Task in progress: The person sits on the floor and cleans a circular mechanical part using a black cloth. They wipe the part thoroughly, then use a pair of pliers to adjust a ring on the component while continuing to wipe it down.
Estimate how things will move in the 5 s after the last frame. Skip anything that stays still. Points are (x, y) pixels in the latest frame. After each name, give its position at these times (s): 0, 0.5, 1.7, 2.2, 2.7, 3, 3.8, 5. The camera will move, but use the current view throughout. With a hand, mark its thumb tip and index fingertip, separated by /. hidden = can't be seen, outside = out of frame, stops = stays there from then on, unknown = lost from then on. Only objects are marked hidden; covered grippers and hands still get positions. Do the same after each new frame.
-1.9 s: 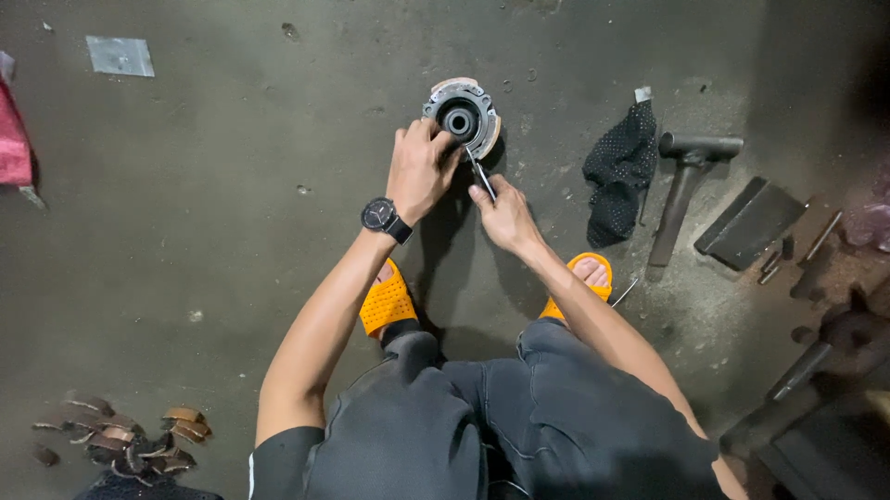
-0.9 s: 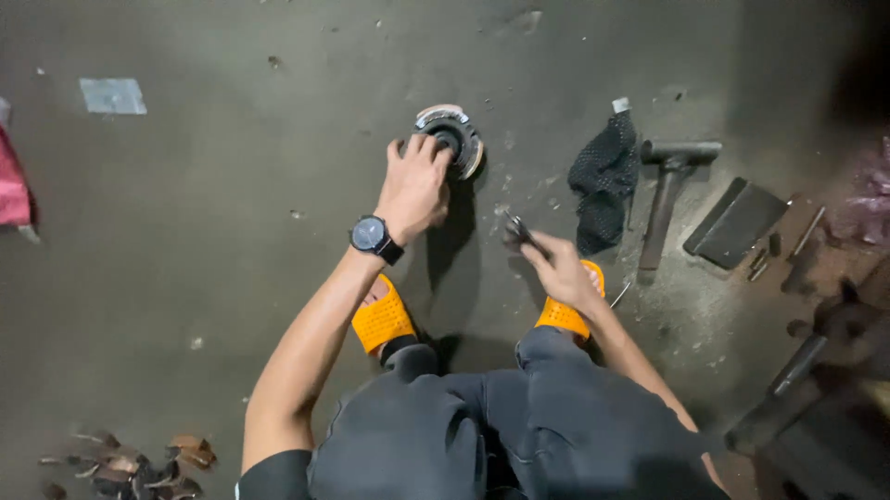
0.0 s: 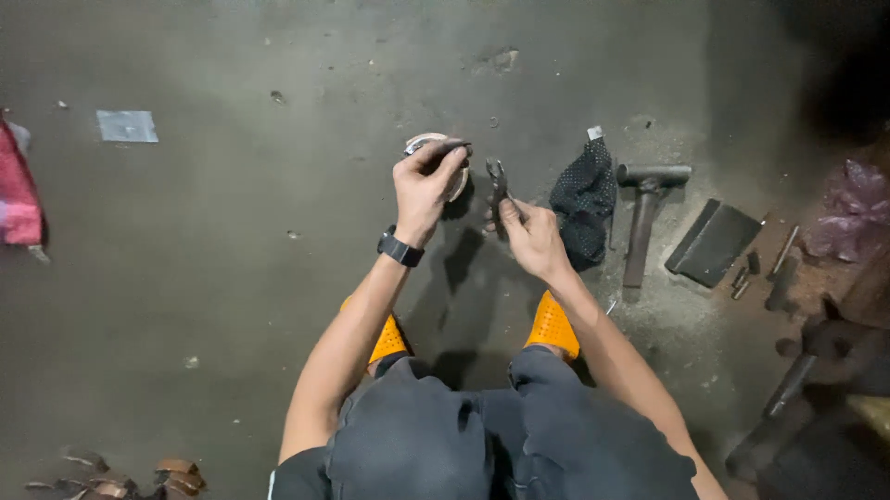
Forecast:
round metal clutch assembly: (437, 164) (437, 164) hidden (451, 175) (454, 167) (456, 167) (453, 165) (457, 174)
metal pliers: (499, 192) (485, 188) (504, 242) (541, 252) (491, 231) (484, 227) (477, 222) (474, 226)
left hand: (463, 148)/(461, 146) (468, 172)/(467, 170) (456, 165)/(465, 129) (437, 193)/(422, 197) (454, 185)/(441, 192) (455, 187)/(444, 195) (452, 186)/(441, 195) (385, 197)/(378, 197)
right hand: (504, 198)/(508, 234) (490, 196)/(497, 228) (505, 243)/(494, 267) (532, 252)/(516, 258) (490, 243)/(491, 259) (483, 234)/(485, 254) (464, 235)/(477, 237) (469, 234)/(473, 242)

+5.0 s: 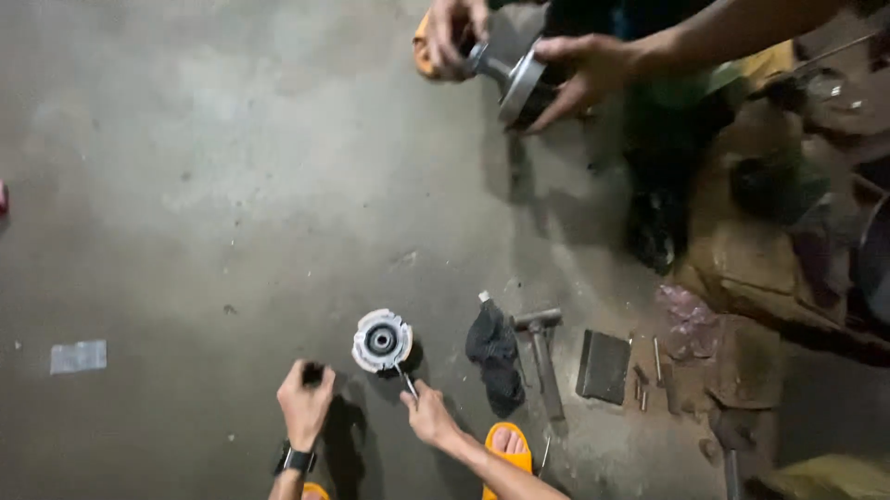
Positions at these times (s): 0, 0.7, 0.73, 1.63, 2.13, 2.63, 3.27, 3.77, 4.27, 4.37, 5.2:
metal pliers: (409, 385) (410, 381) (411, 382) (412, 380) (411, 378) (410, 377) (438, 396) (440, 394) (442, 392) (444, 395) (458, 364)
left hand: (327, 370)/(321, 372) (359, 360)/(362, 356) (360, 359)/(362, 355) (386, 348)/(381, 348) (388, 356)/(384, 354) (391, 360)/(390, 351) (390, 379)/(390, 360) (410, 361)/(372, 315) (403, 366)/(384, 317) (405, 370)/(385, 316) (402, 344)/(401, 298)
right hand: (406, 393)/(411, 400) (408, 393)/(409, 398) (408, 393)/(409, 398) (407, 386)/(414, 396) (407, 385)/(414, 394) (404, 386)/(413, 389) (436, 407)/(443, 416) unknown

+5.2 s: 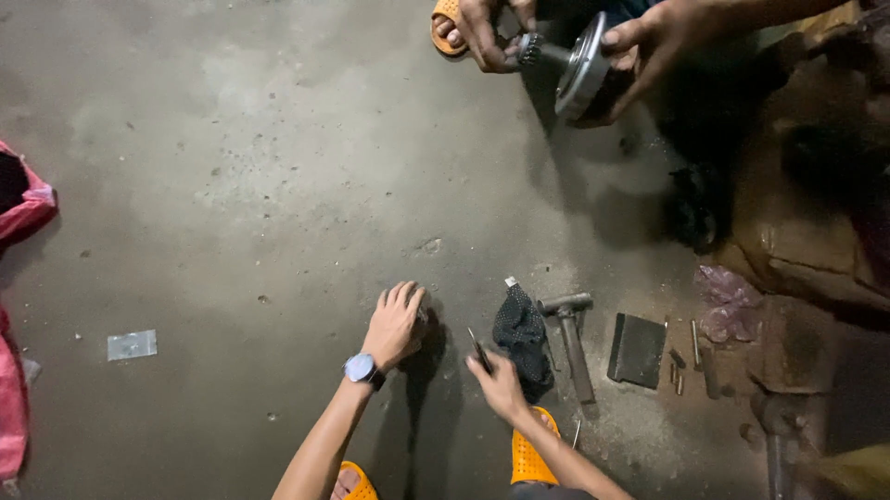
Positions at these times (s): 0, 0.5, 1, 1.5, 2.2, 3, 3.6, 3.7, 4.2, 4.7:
metal pliers: (481, 354) (492, 389) (483, 378) (481, 377) (484, 380) (486, 353) (451, 340) (451, 339) (449, 350) (492, 363)
left hand: (425, 335)/(422, 289) (423, 290)/(432, 276) (420, 295)/(433, 274) (421, 292)/(432, 276) (406, 277)/(405, 267) (447, 301)/(444, 299) (437, 329)/(435, 328) (437, 330)/(436, 328) (434, 342)/(433, 338) (351, 350)/(341, 345)
right hand: (470, 360)/(475, 372) (482, 396)/(488, 408) (474, 384)/(476, 393) (474, 386)/(474, 394) (475, 388)/(474, 389) (481, 361)/(482, 379) (450, 345)/(459, 368) (451, 345)/(461, 366) (450, 354)/(458, 375) (474, 368)/(469, 374)

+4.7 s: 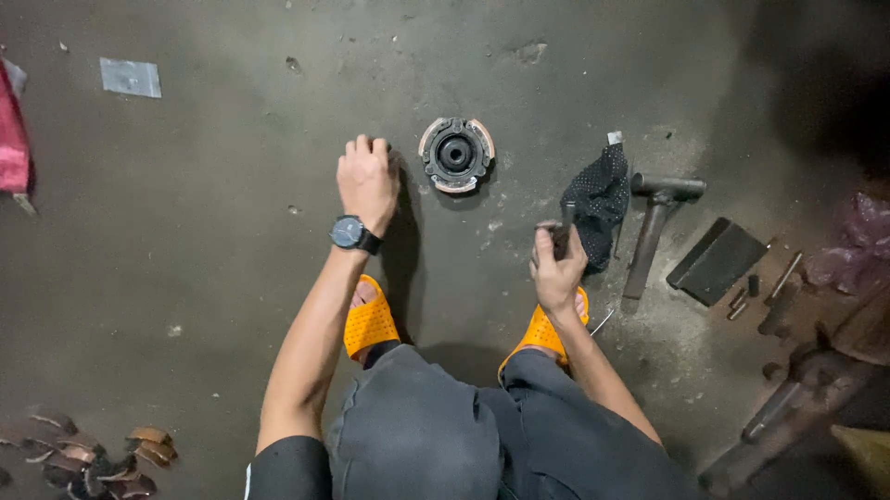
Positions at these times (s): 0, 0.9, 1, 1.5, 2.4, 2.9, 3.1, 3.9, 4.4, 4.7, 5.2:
round metal clutch assembly: (456, 154) (490, 146) (490, 147) (485, 145) (480, 150) (480, 150) (481, 145) (483, 148) (478, 151) stops
metal pliers: (565, 231) (509, 210) (509, 208) (501, 206) (497, 207) (497, 209) (497, 207) (502, 209) (507, 215) (494, 198) (497, 195)
left hand: (395, 161)/(386, 152) (481, 195)/(486, 111) (482, 195)/(485, 111) (483, 192)/(481, 110) (395, 167)/(383, 165) (469, 179)/(452, 181) (486, 174)/(472, 179) (484, 186)/(483, 176) (459, 190)/(472, 178) (452, 183)/(466, 177) (449, 179)/(464, 171)
right hand: (541, 228)/(531, 234) (501, 218)/(503, 226) (500, 213)/(505, 216) (491, 213)/(499, 222) (493, 213)/(494, 225) (493, 212)/(493, 223) (493, 212)/(494, 224) (493, 212)/(499, 226) (491, 208)/(500, 227) (487, 183)/(495, 208) (494, 180)/(514, 197)

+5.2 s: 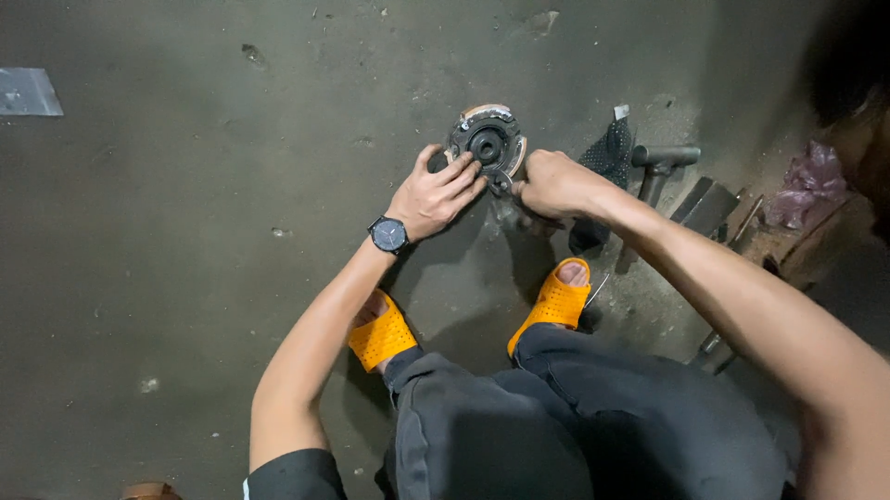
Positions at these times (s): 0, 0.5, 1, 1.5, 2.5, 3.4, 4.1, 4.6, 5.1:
round metal clutch assembly: (487, 143) (489, 144) (492, 149) (511, 146) stops
metal pliers: (515, 196) (512, 198) (535, 222) (565, 252) (537, 190) (532, 185) (532, 189) (585, 259) (560, 215)
left hand: (473, 193)/(485, 179) (474, 189)/(485, 180) (475, 195)/(485, 170) (474, 185)/(525, 125) (498, 186)/(508, 174) (501, 184)/(509, 172) (499, 186)/(511, 177) (531, 188)/(538, 110) (493, 189)/(500, 174)
right hand: (512, 182)/(531, 195) (507, 179)/(527, 196) (524, 230)/(537, 252) (564, 238)/(569, 259) (535, 168)/(549, 186) (534, 169)/(547, 193) (531, 176)/(547, 187) (585, 258)/(581, 273) (541, 217)/(556, 237)

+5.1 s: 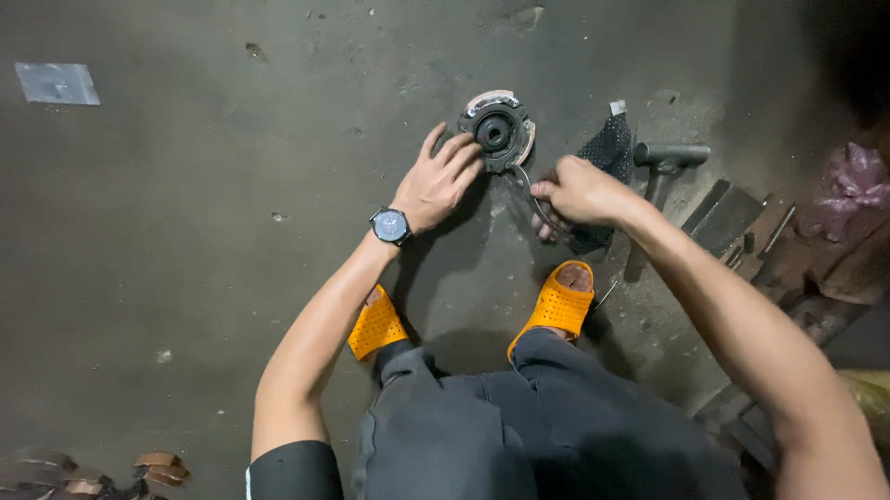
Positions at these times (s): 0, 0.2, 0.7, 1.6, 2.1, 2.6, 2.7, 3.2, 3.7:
metal pliers: (535, 199) (527, 184) (516, 173) (515, 169) (514, 176) (514, 162) (512, 165) (564, 190) (532, 154)
left hand: (474, 174)/(482, 161) (475, 176)/(485, 165) (471, 170)/(484, 159) (473, 168)/(487, 158) (469, 172)/(486, 158) (470, 178)/(480, 163) (479, 179)/(484, 164) (484, 184)/(497, 98) (518, 166)/(471, 95)
right hand: (515, 199)/(534, 222) (521, 174)/(541, 194) (516, 161)/(536, 171) (516, 170)/(536, 177) (519, 172)/(536, 180) (523, 188)/(525, 187) (522, 189)/(526, 190) (563, 204)/(556, 215) (539, 178)/(543, 195)

